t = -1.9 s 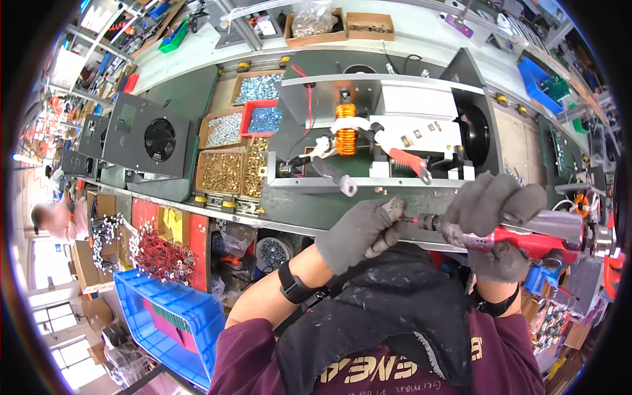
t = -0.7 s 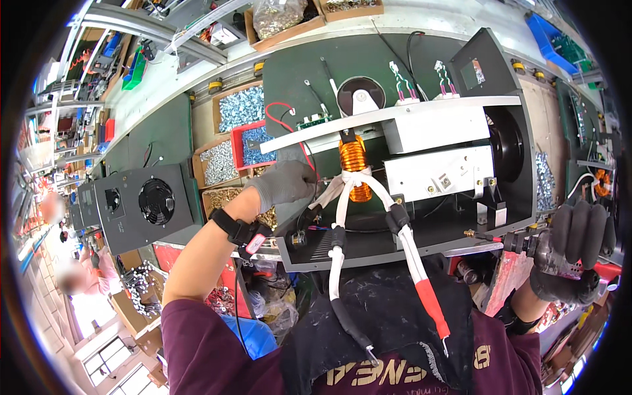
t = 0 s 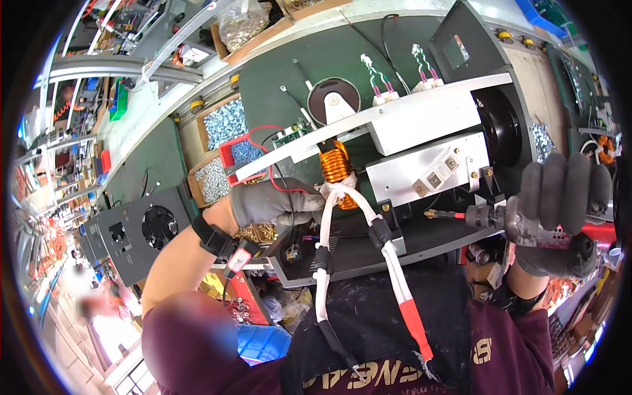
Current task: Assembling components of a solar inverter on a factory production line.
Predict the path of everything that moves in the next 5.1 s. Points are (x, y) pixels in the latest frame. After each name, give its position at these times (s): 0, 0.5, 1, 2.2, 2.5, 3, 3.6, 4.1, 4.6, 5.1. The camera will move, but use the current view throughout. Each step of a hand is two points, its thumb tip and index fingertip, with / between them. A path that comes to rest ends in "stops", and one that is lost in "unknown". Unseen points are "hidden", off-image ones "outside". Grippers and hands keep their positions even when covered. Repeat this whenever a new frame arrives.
red pneumatic screwdriver: (553, 230) (493, 205) (429, 225) (423, 241) (430, 239) (436, 237) (454, 223) (456, 224) (452, 222) (454, 220)
thin red wire: (276, 186) (297, 178) (288, 184) (303, 180) (302, 176) (306, 175) (307, 183) stops
brass screw: (430, 213) (389, 203) hidden (393, 193) (395, 192) (396, 193) hidden hidden hidden hidden
left hand: (317, 219)/(318, 217) (351, 216)/(357, 235) (356, 214)/(363, 226) (369, 206)/(382, 238) (375, 200)/(383, 233) (379, 208)/(369, 234) (383, 215)/(382, 236) (384, 208)/(381, 231) (380, 205)/(383, 232) (379, 205)/(381, 230)
right hand: (564, 273)/(594, 206) (507, 234)/(520, 187) (434, 250)/(459, 191) (398, 264)/(435, 227) (411, 274)/(447, 230) (414, 285)/(453, 233) (465, 248)/(490, 207) (463, 250)/(488, 203) (455, 251)/(481, 201) (468, 233)/(485, 191)

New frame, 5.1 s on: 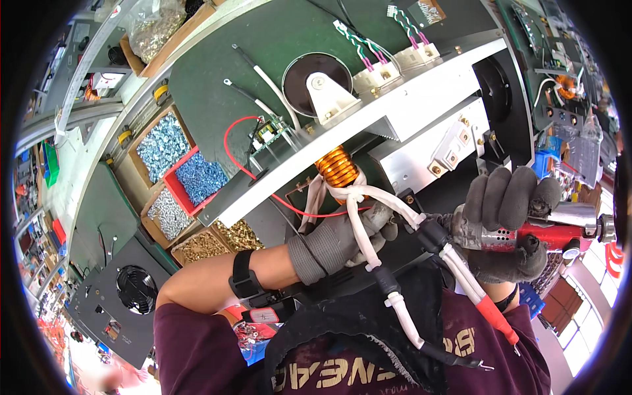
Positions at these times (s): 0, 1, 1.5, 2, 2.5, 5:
red pneumatic screwdriver: (518, 232) (505, 257) (498, 259) (521, 277) hidden hidden
thin red wire: (306, 213) (304, 210) (311, 200) (306, 199) stops
left hand: (389, 205)/(393, 228) (389, 205)/(389, 234) (398, 210)/(397, 231) (263, 235)/(275, 222) (396, 356)/(423, 317) outside
right hand: (540, 248)/(542, 197) (501, 294)/(526, 254) (461, 280)/(486, 256) (481, 275)/(517, 236) unknown

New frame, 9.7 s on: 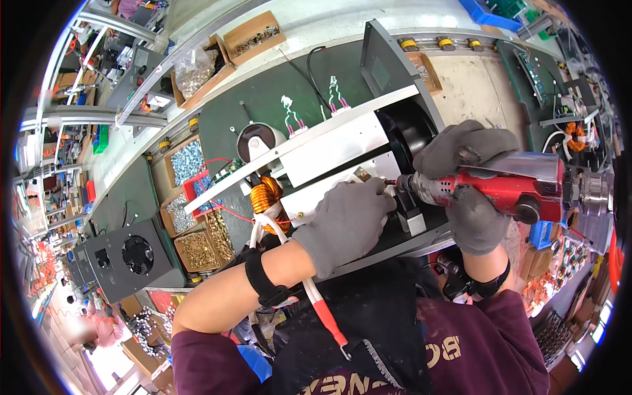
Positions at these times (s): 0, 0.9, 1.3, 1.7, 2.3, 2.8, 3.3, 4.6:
red pneumatic screwdriver: (499, 188) (445, 185) (440, 194) (532, 233) (551, 232) (540, 214) (531, 204) (513, 300)
left hand: (377, 218)/(384, 205) (372, 212)/(372, 204) (361, 211)/(361, 203) (360, 220)/(359, 218) (351, 215)/(352, 199) (359, 209)/(362, 194) (368, 213)/(375, 187) (242, 245)/(240, 239)
right hand: (451, 195)/(466, 151) (376, 191)/(381, 171) (377, 198)/(378, 185) (534, 228)/(539, 177) (556, 236)/(556, 188) (551, 216)/(547, 172) (543, 206)/(541, 163) (553, 336)/(556, 278)

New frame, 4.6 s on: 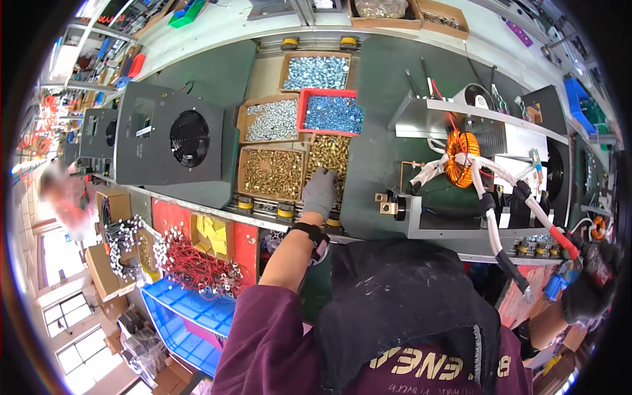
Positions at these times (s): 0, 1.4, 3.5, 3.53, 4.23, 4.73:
red pneumatic screwdriver: (592, 272) hidden (589, 212) (589, 211) (590, 217) (592, 201)
white cable with red sleeve: (538, 211) (538, 211) (503, 104) (511, 122) (516, 174) (519, 171)
brass screw: hidden (562, 176) (555, 175) (556, 174) (547, 175) (557, 166)
left hand: (331, 189)/(331, 181) (575, 165)/(553, 183) (521, 116)/(519, 114) (524, 129)/(522, 124) (526, 168)/(520, 160) (520, 151)/(516, 146)

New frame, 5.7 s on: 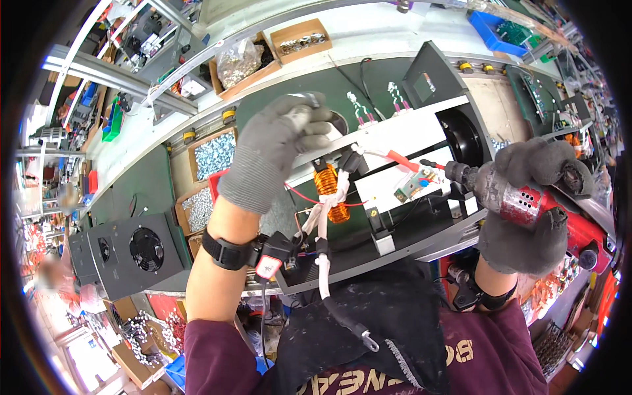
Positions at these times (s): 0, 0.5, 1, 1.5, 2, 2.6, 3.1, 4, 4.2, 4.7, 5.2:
red pneumatic screwdriver: (538, 209) (514, 190) (532, 221) (535, 282) (520, 319) (512, 338) (560, 248) (544, 183) (544, 184) (509, 187) (488, 194)
white cable with red sleeve: (377, 150) (377, 150) (377, 150) (377, 150) (377, 150) (377, 150) (377, 150) (392, 154) (398, 158) (411, 165) (414, 167)
brass screw: hidden hidden hidden (355, 214) (365, 217) (368, 207) (430, 177) (445, 156) (449, 159) (432, 177) (417, 172)
left hand: (308, 110)/(320, 104) (241, 225)/(241, 226) (236, 236)/(235, 233) (346, 197)/(354, 208) (362, 187)/(368, 214) (358, 176)/(374, 206) (329, 306)/(344, 269) (376, 174)/(378, 166) (385, 170)/(385, 164) (389, 180)/(392, 174) (392, 180)/(393, 177)
right hand: (555, 221)/(539, 182) (538, 188)/(528, 155) (553, 233)/(545, 190) (559, 327)/(577, 249) (526, 353)/(568, 291) (499, 388)/(557, 327) (576, 316)/(581, 231) (570, 192)/(553, 169) (567, 193)/(551, 172) (528, 193)/(521, 164) (486, 210)/(496, 165)

